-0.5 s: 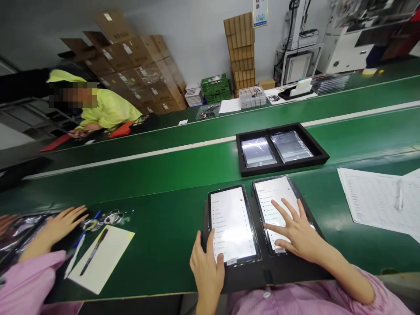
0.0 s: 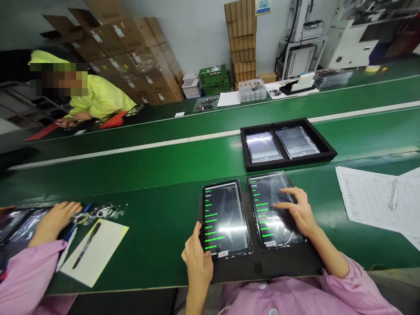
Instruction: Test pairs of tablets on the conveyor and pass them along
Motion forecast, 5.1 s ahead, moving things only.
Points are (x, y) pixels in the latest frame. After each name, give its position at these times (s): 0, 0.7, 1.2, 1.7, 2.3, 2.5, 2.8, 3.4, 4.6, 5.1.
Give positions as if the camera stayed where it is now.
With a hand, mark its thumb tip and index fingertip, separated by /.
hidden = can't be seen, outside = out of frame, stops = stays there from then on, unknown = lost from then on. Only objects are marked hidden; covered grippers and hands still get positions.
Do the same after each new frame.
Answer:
left hand: (207, 252)/(197, 223) (206, 250)/(193, 223) (204, 233)/(202, 217) (216, 190)/(221, 185) (238, 200)/(234, 196) (238, 202)/(236, 199) (221, 189)/(229, 187) (227, 180)/(226, 187) unknown
right hand: (290, 207)/(273, 207) (305, 204)/(288, 203) (279, 211)/(270, 205) (282, 173)/(273, 171) (282, 173)/(272, 175) (283, 173)/(273, 180) (284, 172)/(275, 179) (270, 162)/(268, 173) (266, 181)/(270, 173) (277, 163)/(274, 162)

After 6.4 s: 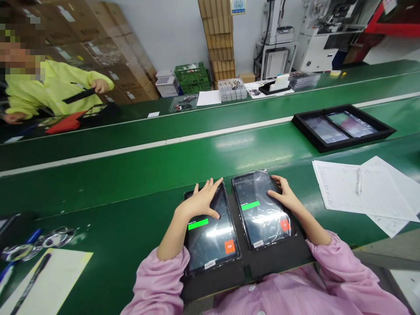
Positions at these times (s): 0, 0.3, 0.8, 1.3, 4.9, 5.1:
left hand: (216, 218)/(221, 179) (215, 220)/(221, 179) (219, 209)/(227, 197) (220, 210)/(225, 197) (213, 209)/(210, 190) (193, 221)/(187, 205)

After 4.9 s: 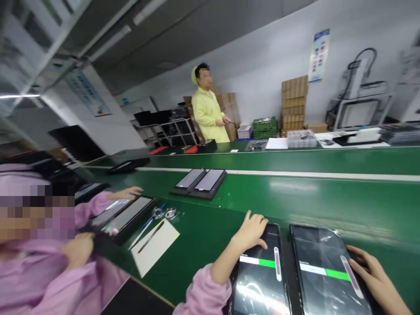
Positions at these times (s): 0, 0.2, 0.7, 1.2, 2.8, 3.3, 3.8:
flat black foam tray with two tablets: (293, 276) (293, 276) (308, 287) (301, 289) (372, 277) (381, 252) (346, 218)
left hand: (268, 248)/(270, 225) (249, 247)/(248, 228) (231, 271)/(227, 247) (239, 273)/(229, 248) unknown

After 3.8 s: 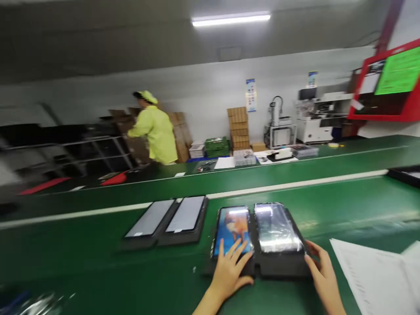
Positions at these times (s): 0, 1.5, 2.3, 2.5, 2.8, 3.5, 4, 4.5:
flat black foam tray with two tablets: (259, 239) (316, 209) stops
flat black foam tray with two tablets: (167, 220) (180, 224) (186, 283) (202, 312) outside outside outside outside
left hand: (253, 279)/(251, 253) (204, 227)/(213, 231) outside outside outside outside outside outside
right hand: (305, 252)/(305, 243) (288, 261)/(286, 255) (259, 294)/(244, 290) (270, 303)/(259, 287) outside/(301, 310) outside/(296, 280) outside outside/(281, 300)

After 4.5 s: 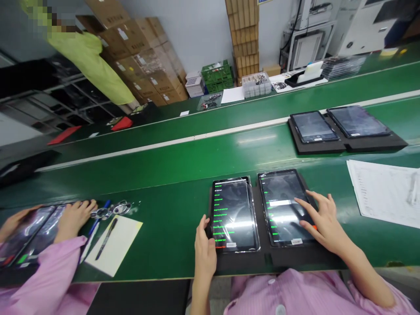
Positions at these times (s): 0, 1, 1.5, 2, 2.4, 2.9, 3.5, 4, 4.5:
left hand: (210, 237)/(205, 217) (256, 193)/(256, 178) (255, 196)/(256, 178) (240, 188)/(246, 170) (242, 196)/(248, 174) (245, 202)/(252, 177) (237, 197)/(243, 176) (236, 195)/(245, 176) (243, 172)/(243, 179)
right hand: (301, 217)/(295, 198) (295, 172)/(285, 169) (299, 171)/(287, 177) (296, 171)/(284, 173) (301, 170)/(288, 176) (303, 169)/(289, 173) (302, 169)/(288, 172) (298, 170)/(288, 179) (301, 168)/(288, 171)

